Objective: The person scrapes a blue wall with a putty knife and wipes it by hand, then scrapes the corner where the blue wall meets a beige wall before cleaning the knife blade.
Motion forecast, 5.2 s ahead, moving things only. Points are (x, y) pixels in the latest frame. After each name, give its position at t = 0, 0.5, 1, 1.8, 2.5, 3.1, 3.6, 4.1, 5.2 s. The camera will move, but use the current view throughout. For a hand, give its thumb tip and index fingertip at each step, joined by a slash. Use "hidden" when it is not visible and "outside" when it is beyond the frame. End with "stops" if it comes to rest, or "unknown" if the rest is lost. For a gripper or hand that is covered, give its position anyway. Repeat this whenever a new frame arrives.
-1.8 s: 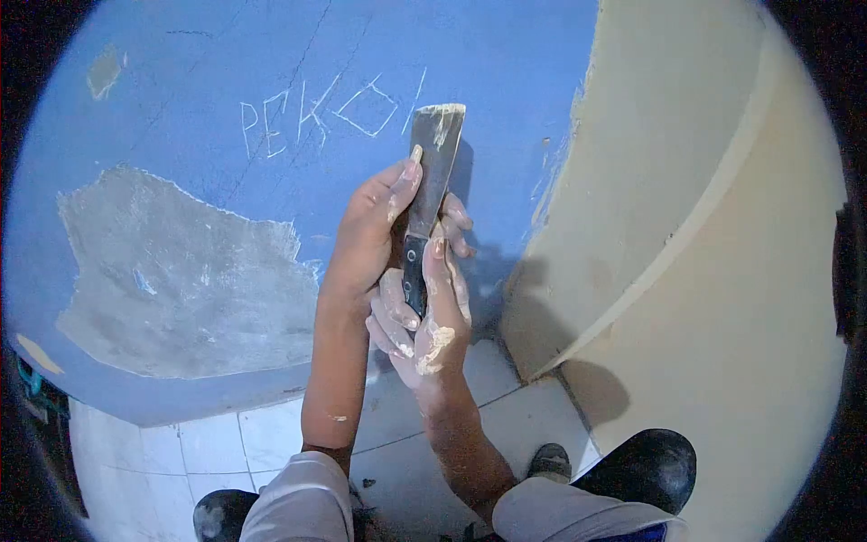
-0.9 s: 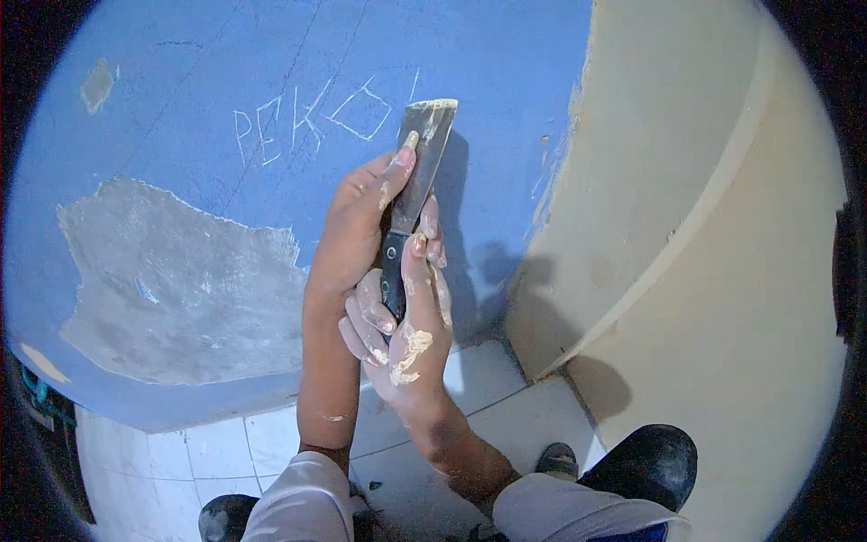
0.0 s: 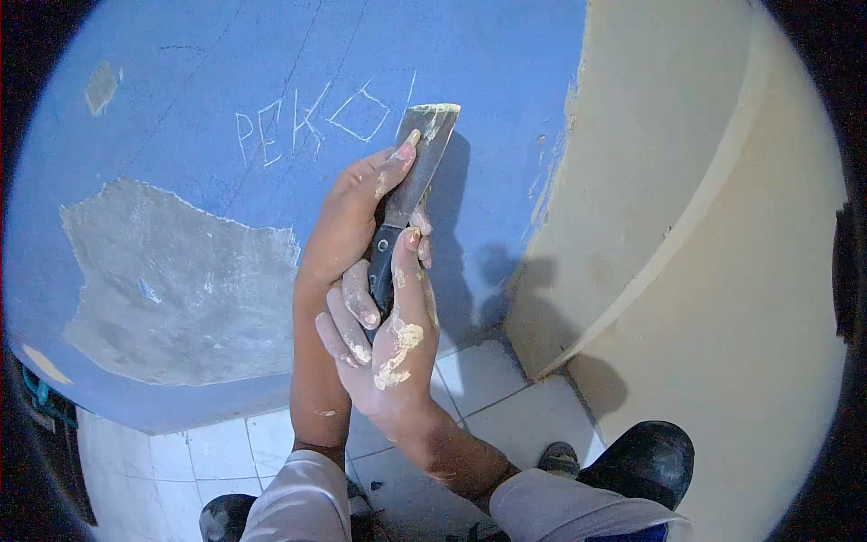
putty knife with black handle: (400, 210) (399, 204) (403, 194) (433, 175) (437, 175) (413, 210) (427, 199) (456, 189) (451, 195)
left hand: (414, 151)/(428, 182) (415, 143)/(432, 179) (424, 127)/(431, 173) (445, 106)/(457, 150) (445, 111)/(461, 148) (418, 145)/(437, 178) (428, 145)/(443, 166) (459, 134)/(468, 154) (453, 141)/(464, 170)
right hand: (417, 237)/(377, 244) (416, 233)/(378, 247) (424, 216)/(390, 229) (462, 197)/(426, 209) (465, 206)/(415, 211) (442, 235)/(388, 250) (448, 228)/(423, 224) (473, 217)/(450, 222) (472, 225)/(443, 228)

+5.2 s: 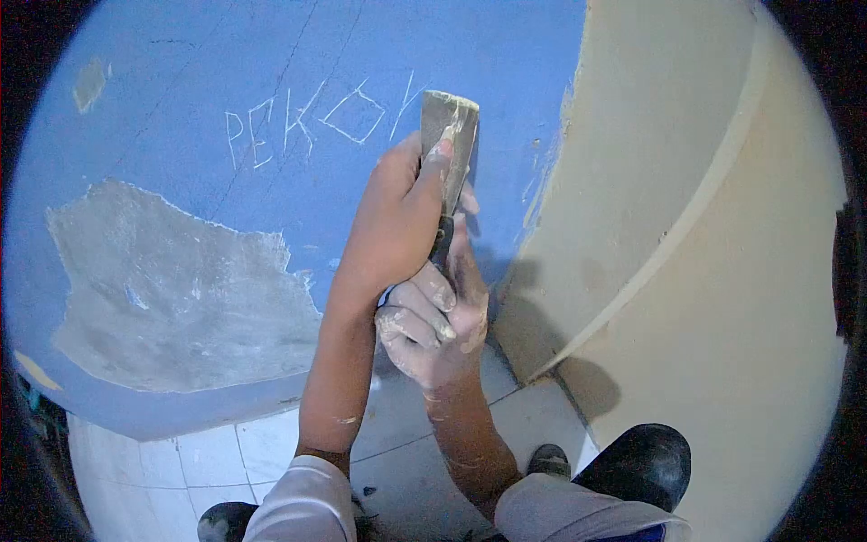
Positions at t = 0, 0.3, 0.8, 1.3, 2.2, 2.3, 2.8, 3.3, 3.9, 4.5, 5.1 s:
putty knife with black handle: (447, 201) (462, 179) (410, 219) (426, 189) (400, 222) (400, 222) (405, 221) (399, 219) (433, 187) (442, 181) (432, 205)
left hand: (450, 144)/(461, 174) (469, 120)/(477, 149) (414, 160)/(437, 187) (440, 126)/(460, 162) (409, 156)/(431, 183) (409, 158)/(431, 184) (414, 159)/(434, 185) (409, 159)/(432, 179) (447, 115)/(459, 151) (455, 107)/(470, 143) (439, 139)/(455, 169)
right hand: (467, 231)/(440, 235) (481, 213)/(455, 223) (426, 247)/(405, 286) (451, 221)/(414, 217) (416, 248)/(393, 289) (416, 247)/(394, 294) (420, 248)/(386, 293) (414, 245)/(377, 280) (458, 215)/(420, 239) (472, 209)/(425, 210) (458, 231)/(430, 248)

